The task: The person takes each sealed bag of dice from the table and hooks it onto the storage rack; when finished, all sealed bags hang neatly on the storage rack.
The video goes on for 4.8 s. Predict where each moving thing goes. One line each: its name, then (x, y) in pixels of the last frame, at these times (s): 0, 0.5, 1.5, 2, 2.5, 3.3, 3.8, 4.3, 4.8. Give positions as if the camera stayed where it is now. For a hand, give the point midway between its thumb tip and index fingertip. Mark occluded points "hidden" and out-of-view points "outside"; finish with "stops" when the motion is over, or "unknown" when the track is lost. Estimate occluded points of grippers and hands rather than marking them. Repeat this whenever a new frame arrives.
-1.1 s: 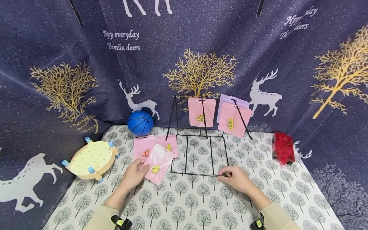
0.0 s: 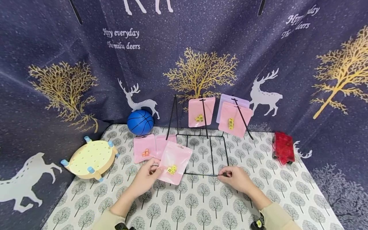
pink sealed bag of yellow dice: (174, 163) (188, 160) (204, 155) (205, 152) (204, 140) (204, 122) (203, 119) (201, 117) (201, 117)
left hand: (162, 168) (175, 167) (190, 163) (191, 160) (193, 150) (194, 130) (193, 126) (190, 130) (181, 136)

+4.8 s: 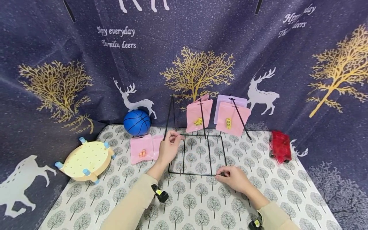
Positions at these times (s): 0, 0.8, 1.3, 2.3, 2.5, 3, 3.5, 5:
pink sealed bag of yellow dice: (158, 146) (158, 146) (158, 146) (168, 149) (167, 149) (167, 150) (167, 152) (167, 155)
left hand: (178, 136) (159, 142) (160, 144) (162, 146) (161, 146) (158, 143) (158, 147) (155, 158)

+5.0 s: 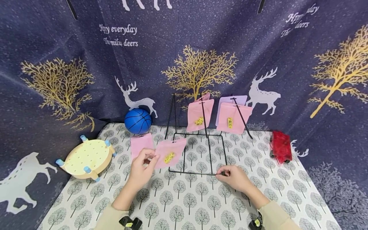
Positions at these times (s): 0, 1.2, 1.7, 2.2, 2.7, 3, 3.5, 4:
pink sealed bag of yellow dice: (170, 153) (165, 151) (167, 145) (170, 133) (172, 121) (173, 116) (173, 114) (173, 111)
left hand: (156, 156) (151, 154) (152, 149) (157, 136) (160, 124) (162, 118) (162, 117) (159, 122)

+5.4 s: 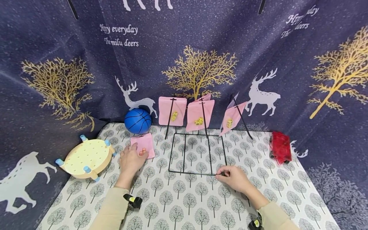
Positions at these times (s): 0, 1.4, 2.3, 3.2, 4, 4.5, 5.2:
pink sealed bag of orange dice: (143, 146) (155, 148) (156, 151) (160, 152) (164, 154) (165, 151) (168, 137)
left hand: (140, 148) (144, 149) (146, 151) (148, 155) (149, 155) (151, 152) (154, 140)

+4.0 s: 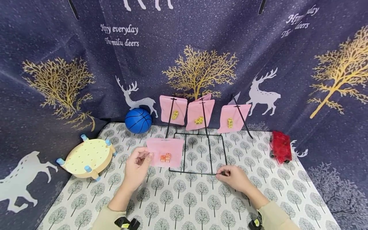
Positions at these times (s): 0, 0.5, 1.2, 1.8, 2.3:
pink sealed bag of orange dice: (165, 153) (166, 150) (168, 136) (172, 122) (172, 118)
left hand: (149, 154) (152, 151) (154, 140) (159, 126) (161, 123)

